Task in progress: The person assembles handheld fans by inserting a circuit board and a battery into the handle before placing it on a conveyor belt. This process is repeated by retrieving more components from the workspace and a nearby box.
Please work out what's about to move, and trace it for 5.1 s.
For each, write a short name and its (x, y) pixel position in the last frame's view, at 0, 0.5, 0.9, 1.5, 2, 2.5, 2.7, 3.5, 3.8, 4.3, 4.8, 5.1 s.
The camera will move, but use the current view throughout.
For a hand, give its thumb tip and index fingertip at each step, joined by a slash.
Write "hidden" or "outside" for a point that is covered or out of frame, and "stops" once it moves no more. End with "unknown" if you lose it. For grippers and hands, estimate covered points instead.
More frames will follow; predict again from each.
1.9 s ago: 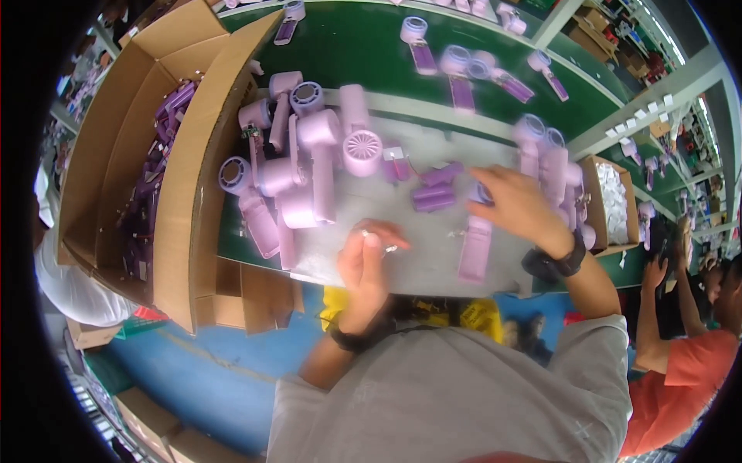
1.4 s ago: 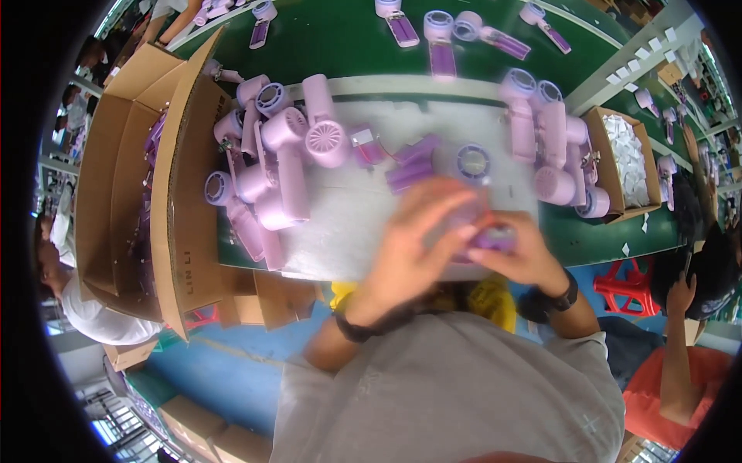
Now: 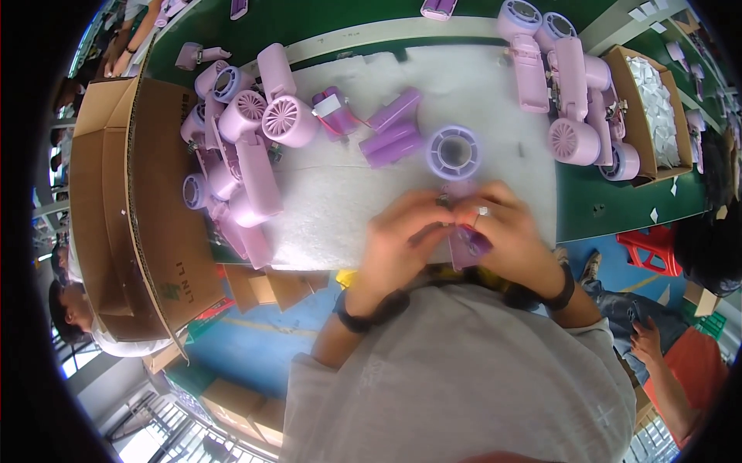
purple battery pack with red wire: (473, 240) (509, 209) (497, 243) (473, 238) hidden hidden hidden hidden hidden (487, 221) stops
small green circuit board: (443, 201) (430, 222) (434, 223) (435, 205) (437, 203) (434, 219) (438, 220) (451, 214) (458, 213) (470, 213) stops
left hand: (446, 232)/(447, 212) (435, 234)/(436, 215) (442, 237)/(444, 218) (446, 232)/(441, 220) (448, 233)/(443, 221) (438, 240)/(441, 207) (435, 240)/(437, 206) (433, 232)/(449, 200) (438, 229)/(455, 195) (439, 227)/(453, 205) stops
right hand: (466, 234)/(458, 216) (481, 221)/(485, 203) (466, 240)/(472, 234) (464, 235)/(468, 218) (455, 239)/(456, 225) (458, 236)/(457, 222) (458, 233)/(458, 219) (461, 232)/(461, 218) (460, 223)/(465, 196) stops

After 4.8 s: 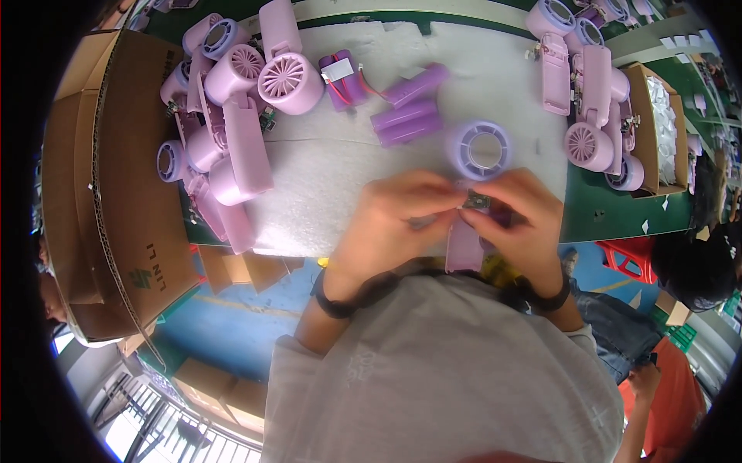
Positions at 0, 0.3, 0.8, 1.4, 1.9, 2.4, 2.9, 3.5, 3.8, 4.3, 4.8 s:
purple battery pack with red wire: (501, 214) (499, 214) (500, 213) (502, 214) (490, 243) (490, 243) (490, 243) (498, 236) (503, 220) stops
small green circuit board: (477, 203) (475, 201) (474, 199) (476, 195) (477, 201) (474, 198) (477, 188) (472, 190) hidden hidden hidden
left hand: (441, 214)/(462, 193) (439, 213)/(460, 192) (443, 211)/(460, 195) (444, 208)/(460, 195) (453, 215)/(474, 182) (451, 206)/(471, 179) (450, 205)/(483, 195) (460, 208)/(478, 196) (458, 201)/(479, 186) (444, 203)/(476, 183) (447, 204)/(475, 181)
right hand: (466, 212)/(475, 184) (464, 213)/(473, 185) (466, 213)/(473, 184) (469, 208)/(476, 183) (481, 209)/(485, 194) (480, 207)/(485, 194) (480, 212)/(493, 192) (494, 253)/(507, 222) (505, 237)/(515, 212) (517, 232)/(522, 219) (519, 228)/(523, 215)

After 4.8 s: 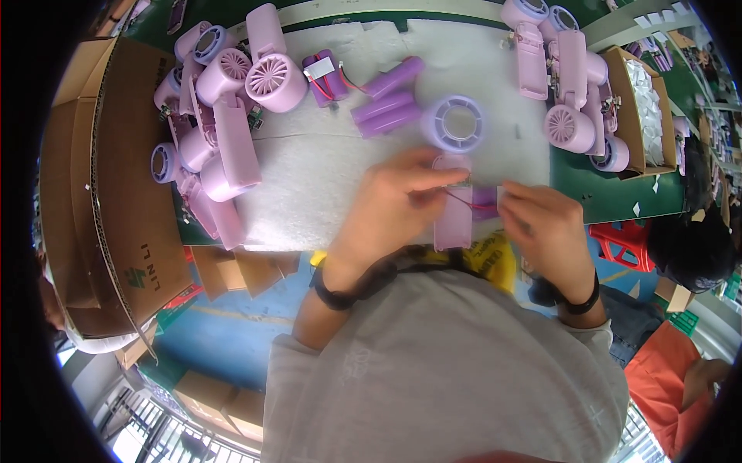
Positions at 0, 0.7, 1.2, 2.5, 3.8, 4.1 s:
pink handheld fan with lavender ring: (452, 171) (451, 172) (461, 172) (471, 172) (423, 169) (416, 166)
purple battery pack with red wire: (487, 203) (486, 203) (502, 203) (502, 203) (483, 229) (466, 233)
pink handheld fan with lavender ring: hidden hidden outside (500, 40) (489, 35) (489, 35)
left hand: (435, 195)/(461, 170) (434, 194)/(460, 170) (439, 194)/(465, 172) (457, 193)/(481, 173) (412, 197)/(424, 166) (406, 194)/(418, 162)
right hand: (508, 216)/(511, 203) (508, 215)/(511, 201) (658, 133)/(662, 124) (522, 65)/(517, 42) (483, 270)/(451, 190) (464, 268)/(444, 199)

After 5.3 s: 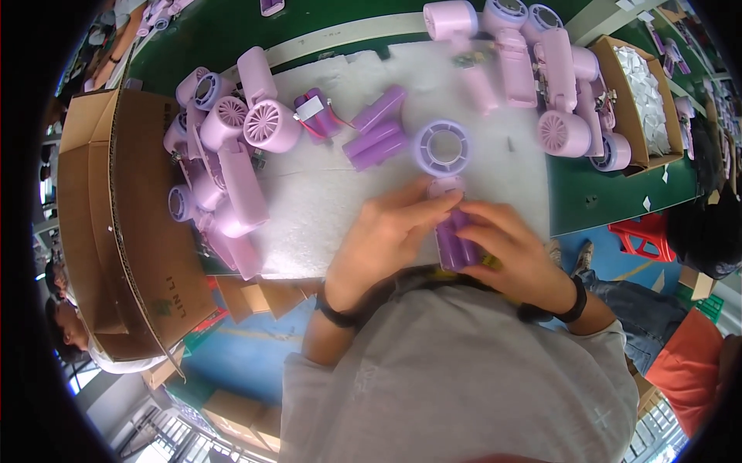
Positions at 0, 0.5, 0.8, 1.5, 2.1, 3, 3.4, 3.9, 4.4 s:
pink handheld fan with lavender ring: (449, 192) (447, 190) (447, 191) (450, 192) (450, 194) (465, 195) (510, 51) outside outside
purple battery pack with red wire: (457, 240) (455, 240) (456, 240) (459, 241) (458, 236) (487, 233) (499, 92) outside outside
purple battery pack with red wire: (374, 146) (374, 146) (374, 146) (374, 146) (374, 146) (374, 146) (374, 146) (394, 144) (397, 163)
purple battery pack with red wire: (379, 109) (379, 109) (379, 109) (379, 109) (379, 109) (379, 109) (379, 109) (407, 115) (389, 126)
left hand: (439, 216)/(454, 191) (449, 248)/(458, 191) (451, 246)/(458, 189) (455, 245)/(462, 192) (457, 242)/(463, 188) (489, 235)/(490, 189) (458, 188)/(448, 149) (432, 162)/(424, 132) (401, 157)/(405, 143)
right hand: (464, 270)/(461, 237) (459, 269)/(465, 235) (457, 265)/(464, 235) (461, 270)/(471, 236) (459, 238)/(464, 206) (475, 250)/(485, 198) (539, 99)/(538, 46) outside (469, 45)/(457, 16)

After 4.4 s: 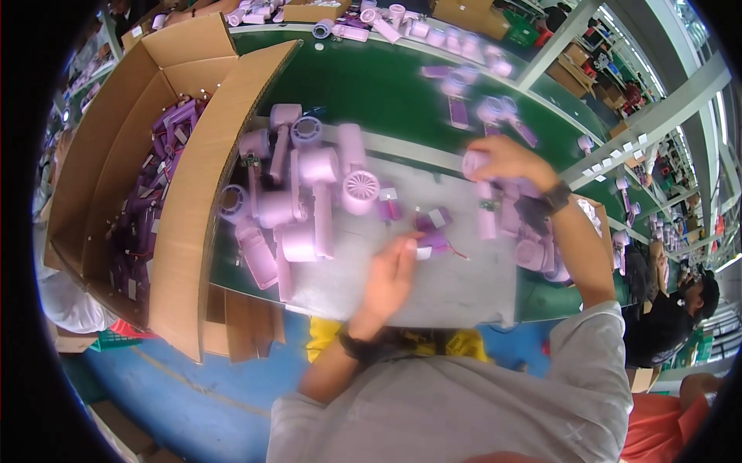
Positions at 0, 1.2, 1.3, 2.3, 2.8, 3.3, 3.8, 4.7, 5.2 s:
pink handheld fan with lavender ring: (483, 191) (473, 256) stops
purple battery pack with red wire: (429, 245) (456, 281) (456, 282) (484, 295) (477, 291) (480, 293) (478, 293) (396, 252) (398, 254)
left hand: (417, 247)/(418, 238) (434, 300)/(443, 268) (436, 302)/(443, 268) (462, 317)/(472, 283) (454, 311)/(462, 279) (455, 321)/(468, 288) (453, 321)/(465, 289) (375, 263)/(375, 229) (377, 262)/(389, 242)
right hand: (474, 182)/(470, 158) (449, 296)/(454, 293) (448, 300)/(453, 299) (464, 309)/(456, 313) (464, 305)/(451, 309) (461, 313)/(452, 314) (462, 311)/(453, 315) (567, 257)/(558, 269) (539, 155)/(538, 140)

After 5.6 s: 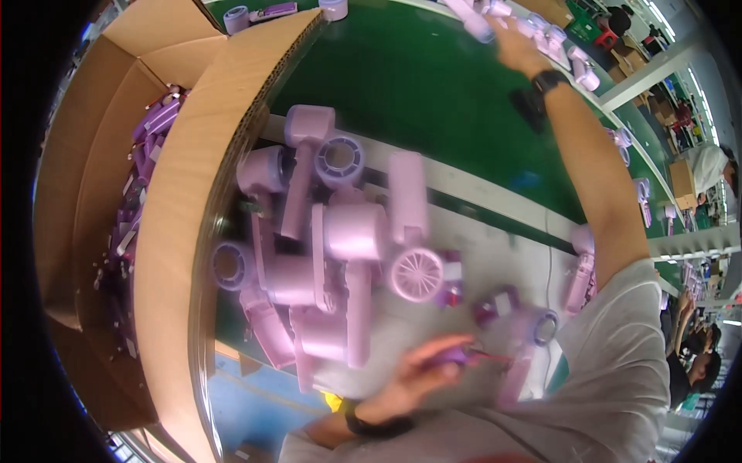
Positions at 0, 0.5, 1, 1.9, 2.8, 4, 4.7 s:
pink handheld fan with lavender ring: (526, 353) (526, 353) (526, 353) (526, 353) (500, 340) (496, 348) (497, 354)
purple battery pack with red wire: (450, 358) (456, 361) (470, 332) (481, 359) (512, 354) (496, 371) hidden
pink handheld fan with lavender ring: (471, 19) (499, 19) (502, 176) (476, 244) stops
left hand: (449, 367)/(463, 332) (462, 371)/(475, 338) (457, 336)/(476, 310) (476, 375)/(484, 327) (456, 351)/(478, 335) (466, 365)/(481, 355) (463, 363)/(472, 354)
right hand: (493, 44)/(493, 20) (507, 31)/(515, 3) (513, 115)/(494, 122) (511, 383)/(505, 347) (495, 353)/(498, 339) (480, 364)/(480, 352) (495, 368)/(496, 357)

